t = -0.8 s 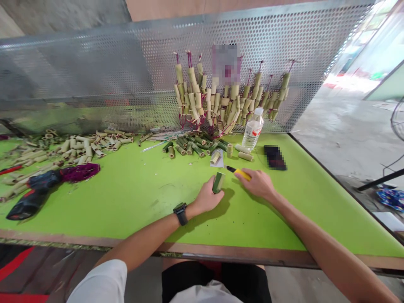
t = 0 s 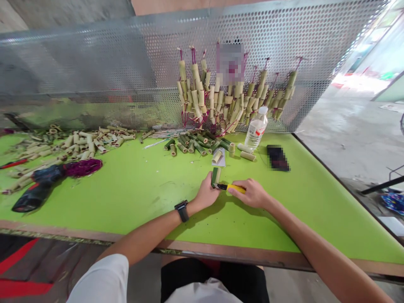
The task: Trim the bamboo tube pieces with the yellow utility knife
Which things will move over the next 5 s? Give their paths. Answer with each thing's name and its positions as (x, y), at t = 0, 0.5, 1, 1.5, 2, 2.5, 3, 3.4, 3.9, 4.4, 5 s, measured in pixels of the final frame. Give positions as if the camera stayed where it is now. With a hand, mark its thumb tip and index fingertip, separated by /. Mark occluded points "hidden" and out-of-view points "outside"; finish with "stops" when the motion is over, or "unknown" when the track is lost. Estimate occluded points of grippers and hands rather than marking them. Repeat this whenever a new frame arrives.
yellow utility knife: (233, 188) (237, 181) (236, 181) (233, 187) (231, 188) (233, 187) (232, 187) (237, 174) (234, 184) (239, 172) (234, 184)
right hand: (225, 188)/(236, 196) (231, 180)/(241, 189) (230, 181)/(239, 190) (226, 188)/(239, 195) (225, 187)/(234, 195) (227, 186)/(236, 194) (226, 187)/(235, 196) (233, 174)/(238, 183) (227, 184)/(236, 194) (236, 171)/(240, 180) (227, 184)/(235, 192)

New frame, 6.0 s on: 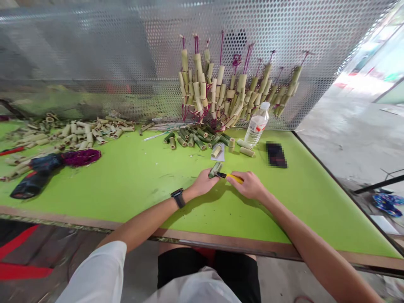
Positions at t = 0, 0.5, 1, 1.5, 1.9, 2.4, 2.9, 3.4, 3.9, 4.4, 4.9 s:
yellow utility knife: (232, 178) (238, 169) (233, 177) (233, 176) (232, 175) (231, 179) (237, 167) (234, 175) (244, 167) (234, 175) (250, 163)
left hand: (219, 177)/(216, 178) (224, 175)/(216, 178) (223, 175)/(219, 177) (222, 177)/(218, 180) (222, 174)/(219, 176) (220, 175)/(218, 176) (223, 173)/(219, 175) (222, 171)/(219, 176) (226, 173)/(223, 176) (223, 175)/(220, 173) (224, 177)/(222, 174)
right hand: (225, 177)/(232, 186) (232, 166)/(239, 177) (227, 176)/(238, 185) (230, 172)/(238, 182) (226, 173)/(234, 184) (224, 177)/(234, 188) (233, 166)/(238, 176) (227, 174)/(238, 185) (238, 163)/(242, 174) (228, 174)/(239, 184) (241, 161)/(246, 173)

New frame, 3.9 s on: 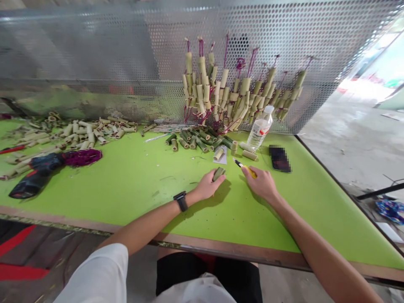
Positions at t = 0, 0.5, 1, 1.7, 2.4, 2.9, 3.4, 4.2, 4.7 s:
yellow utility knife: (247, 169) (236, 178) (252, 165) (235, 179) (234, 182) (233, 184) (233, 183) (240, 172) (237, 178)
left hand: (229, 176)/(225, 178) (225, 177)/(222, 175) (226, 180)/(224, 177) (226, 176)/(221, 169) (225, 180)/(223, 171) (225, 182)/(223, 171) (224, 181)/(223, 172) (229, 183)/(227, 175) (226, 179)/(224, 173)
right hand: (240, 165)/(244, 177) (231, 177)/(242, 187) (243, 164)/(248, 176) (229, 177)/(240, 188) (227, 181)/(239, 190) (226, 183)/(238, 192) (227, 182)/(237, 191) (237, 169)/(245, 180) (230, 176)/(240, 187)

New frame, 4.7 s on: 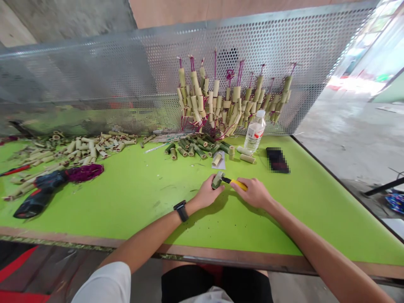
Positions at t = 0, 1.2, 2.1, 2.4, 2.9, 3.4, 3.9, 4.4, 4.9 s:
yellow utility knife: (236, 183) (233, 187) (240, 178) (241, 178) (233, 188) (243, 174) (232, 190) (234, 185) (231, 188)
right hand: (229, 182)/(240, 192) (226, 186)/(235, 196) (236, 174)/(247, 186) (235, 176)/(245, 189) (226, 188)/(238, 197) (236, 175)/(242, 187) (225, 190)/(239, 200) (229, 183)/(240, 196) (226, 184)/(237, 196)

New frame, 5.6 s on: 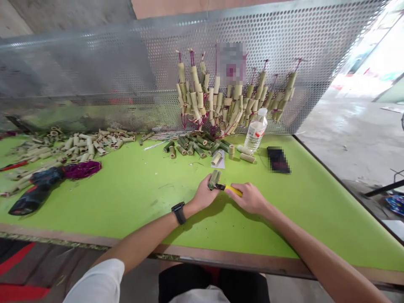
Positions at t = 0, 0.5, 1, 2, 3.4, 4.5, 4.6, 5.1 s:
yellow utility knife: (231, 189) (227, 187) (234, 182) (253, 166) (242, 176) (240, 181) (240, 181) (239, 177)
left hand: (222, 187)/(218, 184) (220, 185)/(215, 183) (220, 182)/(215, 179) (220, 192)/(217, 189) (224, 182)/(218, 183) (219, 174)/(215, 176) (219, 174)/(214, 176) (223, 185)/(217, 179)
right hand: (224, 189)/(233, 200) (220, 188)/(227, 195) (227, 180)/(236, 192) (242, 167)/(249, 182) (235, 174)/(244, 187) (237, 182)/(244, 189) (237, 182)/(244, 189) (234, 179)/(238, 185)

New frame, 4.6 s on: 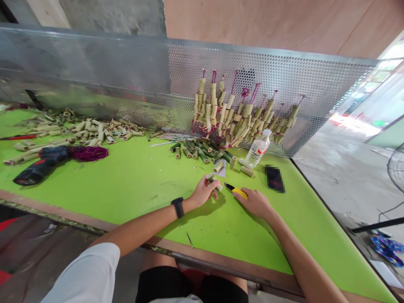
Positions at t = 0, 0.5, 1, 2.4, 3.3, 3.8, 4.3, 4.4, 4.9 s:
yellow utility knife: (237, 191) (238, 187) (232, 199) (232, 194) (232, 193) (233, 192) (229, 195) (244, 182) (228, 195)
short green bamboo tube: (215, 182) (213, 180) (218, 188) (217, 186) (216, 186) (215, 185) (215, 186) (220, 192) (214, 186)
left hand: (221, 180)/(215, 182) (223, 191)/(217, 185) (228, 201)/(222, 185) (222, 193)/(222, 189) (221, 190)/(219, 189) (221, 191)/(218, 190) (218, 194)/(218, 193) (222, 196)/(220, 197) (219, 192)/(217, 190)
right hand: (234, 192)/(240, 199) (234, 187)/(236, 194) (227, 198)/(231, 206) (228, 192)/(234, 201) (226, 193)/(231, 202) (227, 191)/(233, 201) (227, 191)/(232, 201) (237, 182)/(241, 195) (225, 195)/(232, 205)

